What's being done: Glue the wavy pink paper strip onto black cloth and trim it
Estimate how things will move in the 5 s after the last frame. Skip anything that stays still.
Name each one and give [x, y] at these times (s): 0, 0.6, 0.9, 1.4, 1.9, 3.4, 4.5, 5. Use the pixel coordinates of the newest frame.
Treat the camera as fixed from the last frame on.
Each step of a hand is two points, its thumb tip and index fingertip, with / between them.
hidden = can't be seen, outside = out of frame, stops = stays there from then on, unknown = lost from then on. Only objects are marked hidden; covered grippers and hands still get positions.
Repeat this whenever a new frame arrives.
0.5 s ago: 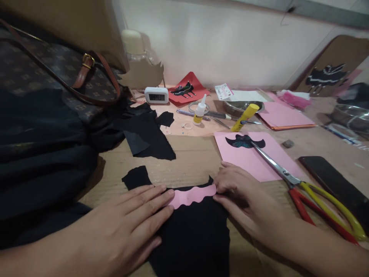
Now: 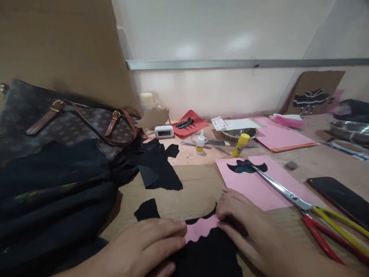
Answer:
wavy pink paper strip: [200, 229] [204, 218] [208, 215] hidden hidden [209, 261] stops
black embroidered cloth piece: [205, 252] [207, 266] [204, 261] [219, 208] [199, 204] [207, 208] [203, 205] [203, 205]
white glue bottle with yellow label: [200, 143] [200, 143] [200, 143] [200, 143] [200, 143] [200, 143] [258, 237] [232, 229]
left hand: [169, 255]/[187, 243] [217, 234]/[214, 209] [200, 218]/[205, 219] [182, 195]/[193, 196] outside/[201, 237] [207, 253]/[201, 246] [204, 249]/[202, 244] [204, 246]/[203, 244]
right hand: [224, 219]/[220, 225] [239, 233]/[226, 237] [225, 216]/[222, 199] [246, 220]/[236, 222] [218, 240]/[211, 240] [215, 170]/[216, 158] [237, 248]/[236, 223] [224, 225]/[216, 232]

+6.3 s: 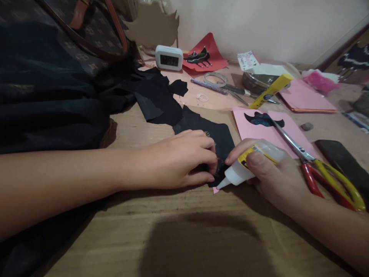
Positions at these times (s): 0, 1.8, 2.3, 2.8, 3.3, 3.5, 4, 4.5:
white glue bottle with yellow label: [251, 164] [279, 168] [268, 166] [263, 165] [261, 165] stops
left hand: [213, 178]/[212, 177] [212, 178]/[217, 179] stops
right hand: [244, 152]/[228, 164] [267, 161]/[249, 166] [261, 158]/[238, 169] [251, 157]/[236, 170] [252, 158]/[237, 170] [251, 159]/[236, 169] [244, 158]/[231, 169] [245, 159]/[233, 170]

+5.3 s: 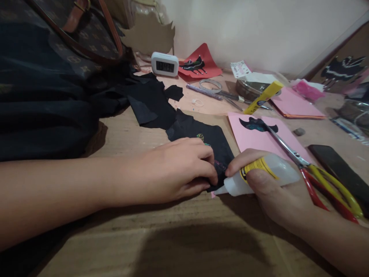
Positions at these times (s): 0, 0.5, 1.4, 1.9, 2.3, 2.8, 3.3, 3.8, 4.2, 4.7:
white glue bottle with yellow label: [258, 175] [265, 182] [265, 184] [268, 179] [264, 175] [262, 175] [261, 175] [263, 179] [263, 181] [265, 185]
right hand: [242, 169]/[229, 177] [237, 188]/[229, 184] [233, 191]/[229, 187] [236, 176]/[234, 182] [237, 169]/[233, 177] [237, 167]/[232, 178] [238, 168]/[232, 177] [240, 180]/[230, 179] [236, 183]/[231, 184] [236, 188]/[232, 187]

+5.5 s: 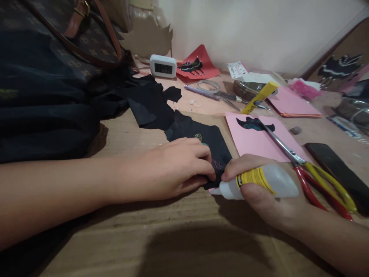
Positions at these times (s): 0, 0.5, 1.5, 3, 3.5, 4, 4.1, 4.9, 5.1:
wavy pink paper strip: [210, 191] [211, 191] [212, 191] hidden hidden hidden hidden hidden [223, 165]
black embroidered cloth piece: [208, 142] [208, 143] [209, 143] [208, 156] [210, 153] [210, 155] [209, 156] [210, 145] [222, 156]
white glue bottle with yellow label: [257, 182] [259, 186] [274, 176] [290, 125] [235, 102] [216, 90] [217, 88] [231, 78] [231, 78]
left hand: [205, 180]/[212, 182] [205, 179]/[212, 182] [206, 180]/[213, 182] [209, 214]/[216, 192] [205, 222]/[222, 198] [204, 222]/[224, 199] [201, 222]/[224, 202] [216, 181]/[216, 168] [221, 180]/[216, 174]
right hand: [229, 192]/[225, 187] [229, 191]/[225, 187] [250, 175]/[234, 178] [280, 127]/[281, 122] [226, 102]/[232, 94] [211, 89]/[216, 79] [219, 88]/[226, 76] [219, 180]/[218, 183] [244, 149]/[234, 157]

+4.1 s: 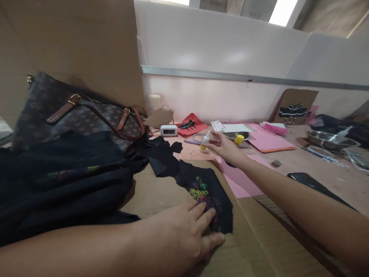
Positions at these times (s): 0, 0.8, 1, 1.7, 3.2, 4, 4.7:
wavy pink paper strip: hidden hidden [215, 200] [215, 199] [216, 202] [217, 183] [223, 187]
black embroidered cloth piece: [206, 194] [205, 185] [213, 193] [218, 207] [220, 211] [225, 196] [238, 202]
left hand: [208, 256]/[224, 235] [212, 213]/[213, 204] [214, 211]/[213, 209] [211, 203]/[206, 213] [209, 206]/[204, 215] [210, 196]/[211, 197] [209, 209]/[211, 194]
right hand: [206, 143]/[209, 134] [215, 213]/[216, 217] [223, 186]/[222, 193] [219, 191]/[219, 197] [221, 188]/[228, 202] [236, 165]/[231, 167] [238, 161]/[232, 165]

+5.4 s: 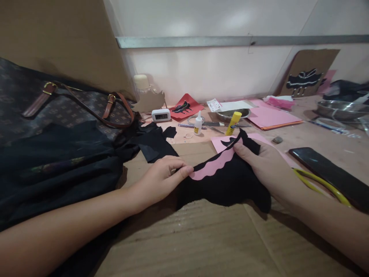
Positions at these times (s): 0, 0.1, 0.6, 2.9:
wavy pink paper strip: [212, 167] [213, 167] [214, 165] [121, 59]
black embroidered cloth piece: [226, 182] [226, 182] [226, 180] [150, 85]
scissors with red and yellow handles: [296, 172] [296, 172] [296, 172] [271, 74]
left hand: [193, 167]/[191, 181] [191, 163]/[187, 181] [191, 168]/[189, 178] [152, 41]/[157, 76]
right hand: [231, 140]/[227, 147] [231, 140]/[227, 147] [233, 138]/[229, 143] [248, 79]/[234, 99]

